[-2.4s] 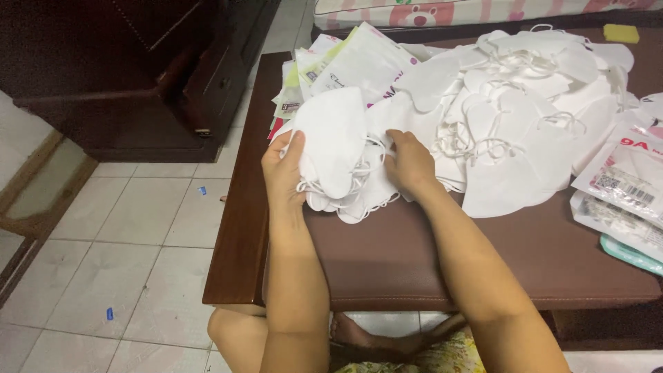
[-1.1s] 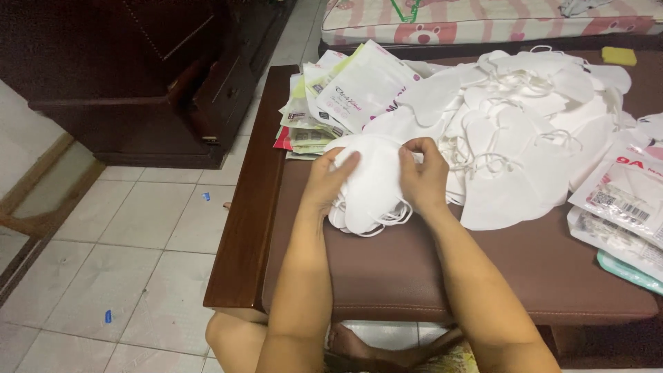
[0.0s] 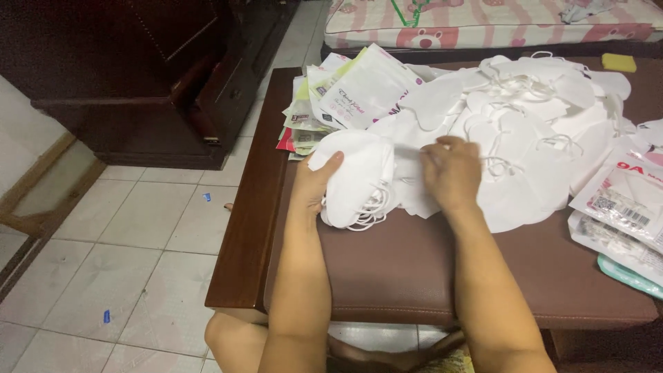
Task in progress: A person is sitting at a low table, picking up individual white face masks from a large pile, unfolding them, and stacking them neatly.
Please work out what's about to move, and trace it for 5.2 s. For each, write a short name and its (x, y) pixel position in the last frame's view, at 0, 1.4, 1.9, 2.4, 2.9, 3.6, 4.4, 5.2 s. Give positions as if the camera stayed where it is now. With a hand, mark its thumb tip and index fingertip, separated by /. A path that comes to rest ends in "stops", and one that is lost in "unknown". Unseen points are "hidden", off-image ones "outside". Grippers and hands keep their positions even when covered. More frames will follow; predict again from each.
stack of white face masks: (354, 178) (344, 171) (344, 170) (359, 184) (369, 190) (366, 191) stops
white face mask: hidden hidden hidden (407, 150) (395, 154) (371, 175) hidden hidden
left hand: (345, 155)/(336, 151) (319, 146)/(316, 144) (319, 147)/(315, 142) (348, 155)/(341, 154) (360, 155)/(359, 161) (358, 163)/(351, 163) (348, 162)/(339, 158) (353, 163)/(345, 162)
right hand: (423, 155)/(424, 152) (384, 194)/(390, 175) (388, 188)/(390, 180) (427, 162)/(444, 134) (402, 173)/(427, 137) (416, 165)/(421, 141) (422, 165)/(447, 130) (441, 140)/(446, 136)

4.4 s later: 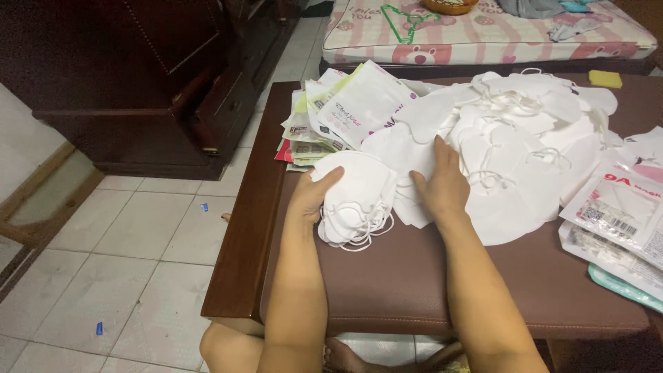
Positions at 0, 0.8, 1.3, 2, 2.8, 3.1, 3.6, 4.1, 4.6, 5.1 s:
stack of white face masks: (354, 195) (358, 197) (365, 196) (346, 181) (323, 171) (324, 173) (355, 191) (327, 166) (314, 161) (340, 178)
white face mask: (402, 155) (410, 158) (367, 175) (346, 164) hidden hidden hidden hidden hidden hidden
white face mask: hidden hidden hidden hidden (371, 197) (375, 191) (372, 178) (327, 153) hidden hidden
white face mask: hidden hidden hidden hidden hidden hidden hidden (374, 198) (375, 193) (393, 168)
left hand: (344, 171)/(336, 167) (349, 172)/(341, 171) (336, 154)/(344, 166) (323, 155)/(321, 154) (315, 161)/(269, 135) (305, 169)/(315, 159) (328, 155)/(338, 162) (304, 158)/(294, 141) (293, 161)/(296, 152) (324, 169)/(331, 156)
right hand: (416, 174)/(439, 140) (433, 150)/(438, 146) (397, 168)/(399, 166) (382, 185)/(396, 165) (382, 190)/(386, 179) (403, 177)/(402, 171) (413, 163)/(411, 159) (385, 195)/(399, 172) (406, 178)/(405, 174) (428, 156)/(429, 154)

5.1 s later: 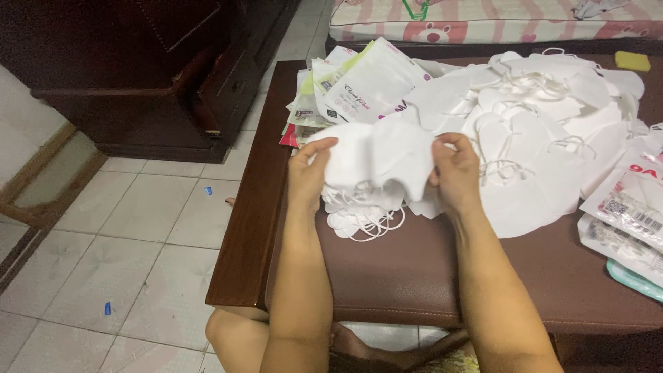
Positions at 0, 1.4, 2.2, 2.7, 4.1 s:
stack of white face masks: (345, 164) (326, 147) (375, 171) (375, 166) (366, 170)
white face mask: (402, 153) (414, 150) (388, 162) (379, 166) hidden
left hand: (328, 154)/(336, 141) (297, 139)/(297, 133) (346, 141)/(355, 143) (359, 151)/(356, 143) (370, 151)/(362, 137)
right hand: (440, 142)/(441, 139) (454, 137)/(459, 132) (419, 145)/(422, 140) (396, 158)/(412, 137) (354, 195)/(369, 146)

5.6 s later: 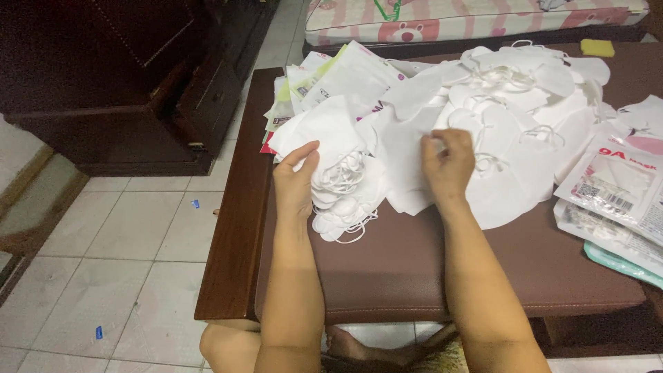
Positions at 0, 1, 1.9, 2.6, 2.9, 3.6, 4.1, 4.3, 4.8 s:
stack of white face masks: (324, 147) (324, 151) (328, 152) (330, 154) (342, 157) (324, 154) (325, 154) (326, 153) (338, 164)
white face mask: (406, 155) (339, 159) (340, 160) (340, 161) hidden hidden hidden hidden hidden
white face mask: hidden (405, 158) (419, 155) (417, 127) (359, 150) (332, 152) (333, 151) (334, 153) hidden
white face mask: hidden hidden hidden hidden hidden (414, 161) (409, 156) (408, 151) (345, 162)
left hand: (315, 152)/(312, 143) (314, 150)/(315, 152) (317, 149)/(318, 151) (323, 152)/(322, 153) (320, 146)/(330, 151) (311, 150)/(307, 148) (313, 150)/(307, 148) (315, 150)/(309, 147) (303, 137)/(328, 146)
right hand: (425, 139)/(432, 134) (402, 159)/(415, 146) (456, 129)/(469, 118) (440, 140)/(447, 131) (376, 165)/(379, 161) (420, 149)/(430, 135) (417, 177)/(425, 132) (427, 157)/(427, 131) (370, 180)/(348, 160)

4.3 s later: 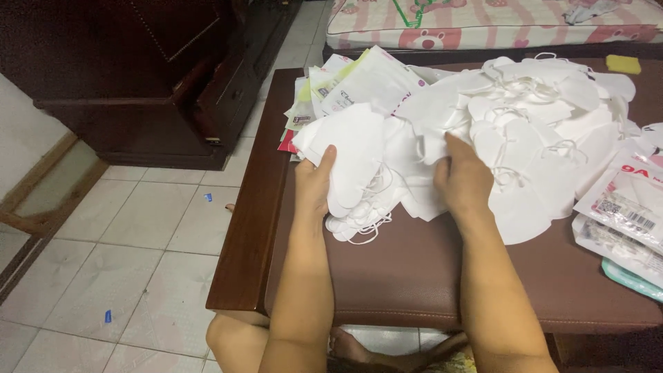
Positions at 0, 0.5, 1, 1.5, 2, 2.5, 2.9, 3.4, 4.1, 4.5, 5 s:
stack of white face masks: (344, 153) (356, 165) (338, 149) (331, 147) (335, 149) (358, 161) (358, 160) (354, 160) (355, 162) (358, 159) (306, 141)
white face mask: (427, 155) (363, 163) (342, 141) hidden hidden hidden hidden hidden hidden hidden hidden
white face mask: hidden hidden hidden (395, 143) (401, 147) (374, 151) (368, 158) (362, 160) hidden hidden hidden
white face mask: hidden hidden hidden hidden hidden hidden hidden (423, 173) (369, 157) (364, 152) (304, 134)
left hand: (333, 149)/(327, 146) (323, 136)/(346, 146) (325, 147)/(321, 144) (318, 144)/(314, 144) (325, 145)/(320, 143) (368, 150)/(367, 160) (344, 146)/(344, 151) (342, 146)/(340, 149) (350, 151)/(339, 152) (356, 148)/(322, 133) (290, 139)/(284, 138)
right hand: (447, 163)/(448, 137) (387, 183)/(366, 162) (413, 177)/(407, 145) (414, 188)/(407, 161) (415, 176)/(415, 164) (383, 179)/(383, 162) (414, 153)/(414, 140) (441, 142)/(440, 136) (383, 176)/(380, 178) (423, 147)/(414, 154) (374, 165)/(400, 149)

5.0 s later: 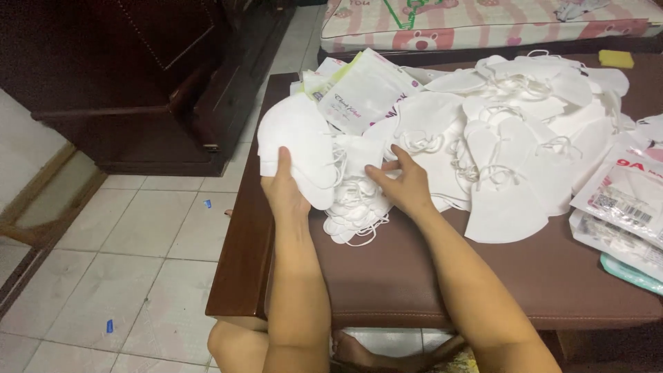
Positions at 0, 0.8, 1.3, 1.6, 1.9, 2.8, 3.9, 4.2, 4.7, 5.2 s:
stack of white face masks: (300, 147) (332, 162) (362, 174) (364, 175) (364, 172) (373, 168) (328, 137) (290, 137) (315, 140) (300, 140)
white face mask: (365, 153) (421, 123) (373, 157) (389, 157) (433, 133) (389, 161) hidden hidden hidden hidden
white face mask: hidden hidden hidden hidden hidden hidden hidden (354, 170) (403, 135) (316, 157)
left hand: (284, 146)/(279, 144) (317, 164)/(331, 156) (348, 156)/(351, 165) (347, 157)/(351, 160) (348, 161)/(344, 147) (356, 155)/(349, 133) (313, 151)/(303, 136) (282, 152)/(278, 141) (310, 151)/(308, 141) (278, 145)/(281, 145)
right hand: (369, 169)/(395, 152) (445, 140)/(447, 136) (397, 162)/(405, 146) (432, 140)/(428, 139) (469, 132)/(461, 144) (403, 159)/(407, 152) (405, 148)/(410, 138) (367, 181)/(391, 154) (421, 144)/(423, 146) (371, 164)/(384, 148)

